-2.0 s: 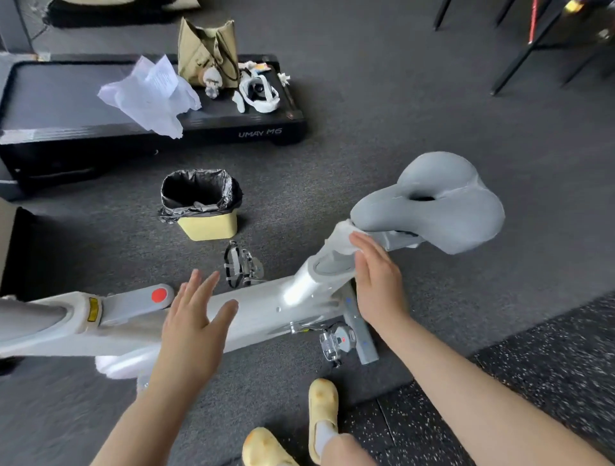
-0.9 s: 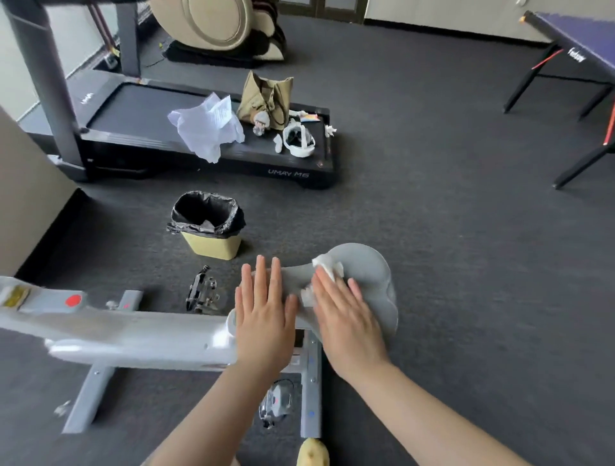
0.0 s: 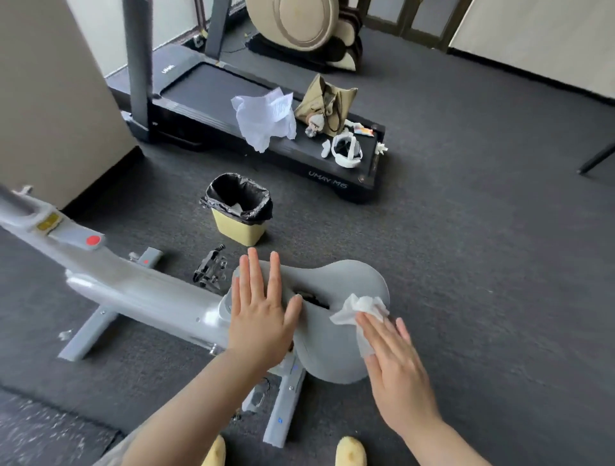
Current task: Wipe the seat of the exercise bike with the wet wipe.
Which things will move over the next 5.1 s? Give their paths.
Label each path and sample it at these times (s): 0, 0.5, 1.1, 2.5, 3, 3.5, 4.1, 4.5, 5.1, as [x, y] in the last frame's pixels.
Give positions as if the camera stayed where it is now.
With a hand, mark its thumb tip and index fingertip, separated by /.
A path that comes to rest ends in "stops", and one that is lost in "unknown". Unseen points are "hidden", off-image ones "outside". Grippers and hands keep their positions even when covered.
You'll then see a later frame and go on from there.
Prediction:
white wet wipe: [360, 314] [362, 297] [350, 308] [386, 357] [393, 348] [399, 340] [395, 296] [347, 339] [370, 335]
left hand: [294, 295]/[264, 251] [356, 339]/[305, 304] [344, 333]/[319, 301] [370, 302]/[375, 272] unknown
right hand: [370, 348]/[359, 311] [382, 323]/[365, 288] [371, 322]/[349, 303] [379, 402]/[386, 354] unknown

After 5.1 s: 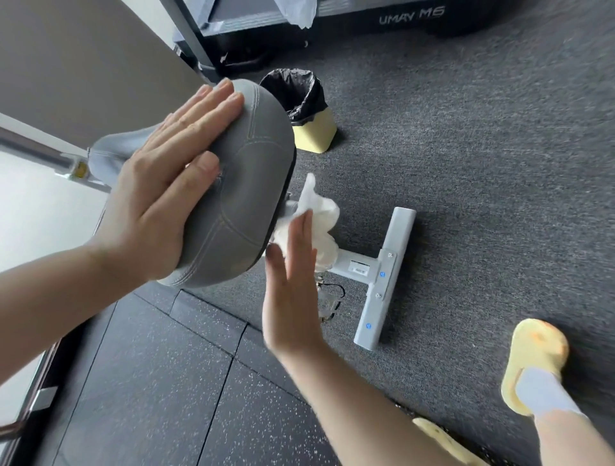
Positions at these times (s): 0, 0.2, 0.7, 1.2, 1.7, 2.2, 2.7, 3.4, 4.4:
white wet wipe: [309, 212] [303, 228] [307, 204] [341, 173] [175, 137] [179, 142] [180, 104] [172, 166] [148, 171]
left hand: [217, 150]/[233, 100] [214, 149]/[232, 99] [218, 149]/[235, 100] [190, 141]/[214, 98] [118, 158]/[122, 123] [105, 162]/[109, 142] [122, 203]/[106, 195] [140, 253]/[136, 236] [142, 265]/[144, 251]
right hand: [277, 243]/[300, 208] [266, 260]/[295, 219] [271, 228]/[303, 196] [320, 199]/[310, 179] [166, 198]/[189, 136] [194, 205]/[204, 152] [215, 137]/[185, 105] [200, 184]/[193, 192] [168, 179]/[210, 183]

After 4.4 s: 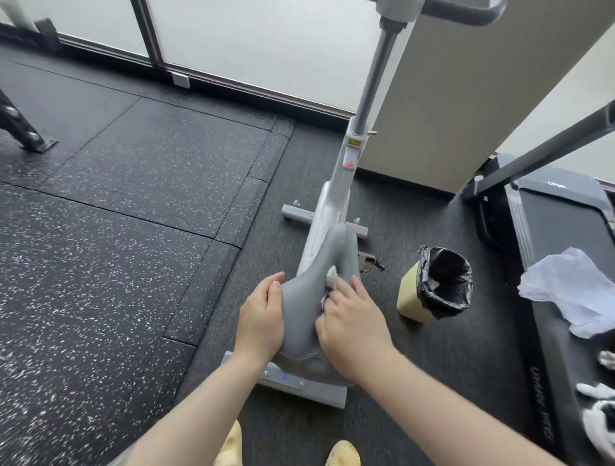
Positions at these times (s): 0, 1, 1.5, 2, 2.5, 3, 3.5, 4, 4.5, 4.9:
white wet wipe: [331, 282] [363, 335] [372, 350] [336, 335] [369, 270] [365, 284] [360, 302] [333, 277] [326, 332] [295, 306]
left hand: [273, 282]/[283, 272] [305, 305]/[314, 276] [293, 309]/[292, 281] [291, 309]/[293, 283] [306, 282]/[308, 260] [308, 280]/[310, 260] [308, 281]/[310, 263] [294, 282]/[302, 269] [295, 285]/[303, 269] [284, 287]/[298, 277]
right hand: [321, 313]/[328, 313] [368, 354]/[353, 325] [371, 373]/[363, 341] [336, 367]/[329, 330] [367, 282]/[355, 280] [345, 292]/[334, 285] [368, 336]/[344, 301] [331, 306]/[330, 304] [327, 357]/[314, 320] [301, 333]/[293, 313]

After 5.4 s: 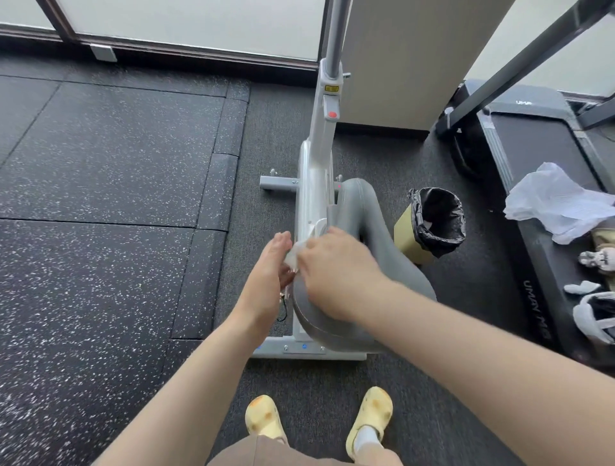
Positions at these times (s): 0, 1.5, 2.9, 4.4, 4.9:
white wet wipe: [306, 244] [406, 248] [346, 184] [383, 263] [389, 297]
left hand: [284, 236]/[294, 230] [357, 234]/[349, 198] [346, 225]/[336, 223] [331, 255]/[325, 233] [331, 255]/[330, 238]
right hand: [296, 263]/[294, 267] [373, 274]/[380, 234] [354, 185]/[340, 176] [402, 249]/[388, 244] [372, 329]/[364, 294]

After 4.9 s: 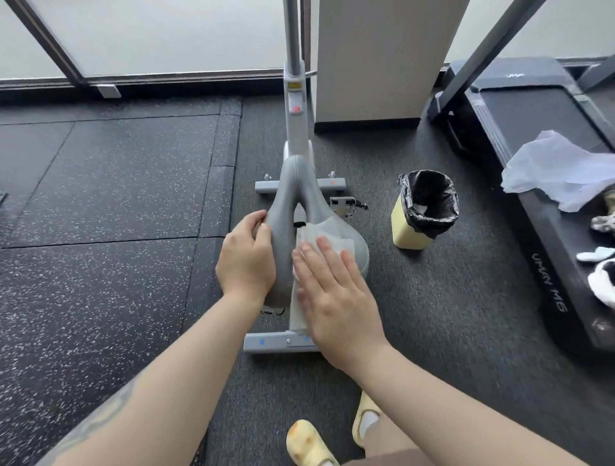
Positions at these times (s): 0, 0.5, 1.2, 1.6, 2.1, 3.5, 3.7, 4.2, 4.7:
white wet wipe: [322, 255] [356, 238] [341, 240] [323, 221] [318, 191] [292, 184] [300, 187] [322, 252] [322, 246]
left hand: [262, 221]/[267, 208] [284, 222]/[275, 194] [329, 194]/[296, 156] [312, 180]/[299, 152] [308, 182]/[295, 162] [326, 186]/[302, 154] stops
right hand: [304, 284]/[301, 255] [365, 235]/[348, 239] [358, 226]/[342, 224] [333, 207]/[317, 207] [319, 195]/[310, 169] [289, 193]/[278, 201] [302, 186]/[293, 189] [313, 248]/[304, 253] [338, 237]/[325, 236]

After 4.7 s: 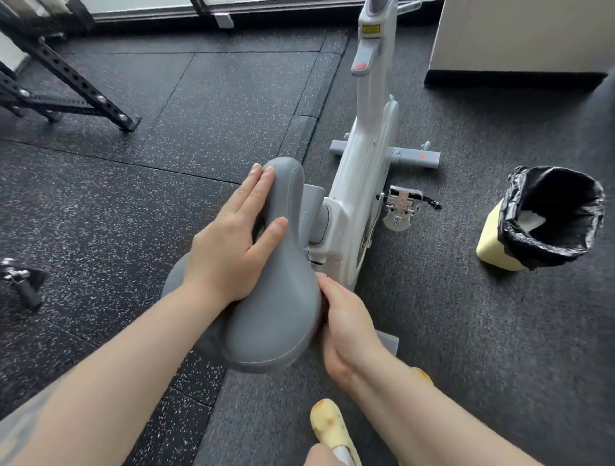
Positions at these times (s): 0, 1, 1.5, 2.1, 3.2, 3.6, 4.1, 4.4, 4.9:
white wet wipe: [313, 269] [314, 256] [315, 190] [322, 189] [306, 176] [307, 162] [329, 194] [318, 181] [260, 228]
left hand: [283, 219]/[273, 161] [285, 219]/[275, 164] [284, 218]/[274, 162] [285, 218]/[275, 164] [285, 218]/[276, 163] [284, 219]/[276, 163] [283, 218]/[273, 163] [269, 212]/[260, 167] [180, 279]/[186, 249]
right hand: [308, 278]/[288, 274] [315, 271]/[314, 264] [319, 185]/[317, 192] [323, 177]/[327, 183] [308, 180]/[310, 199] [318, 182]/[310, 195] [324, 221]/[315, 226] [329, 198]/[309, 192] [272, 276]/[255, 244]

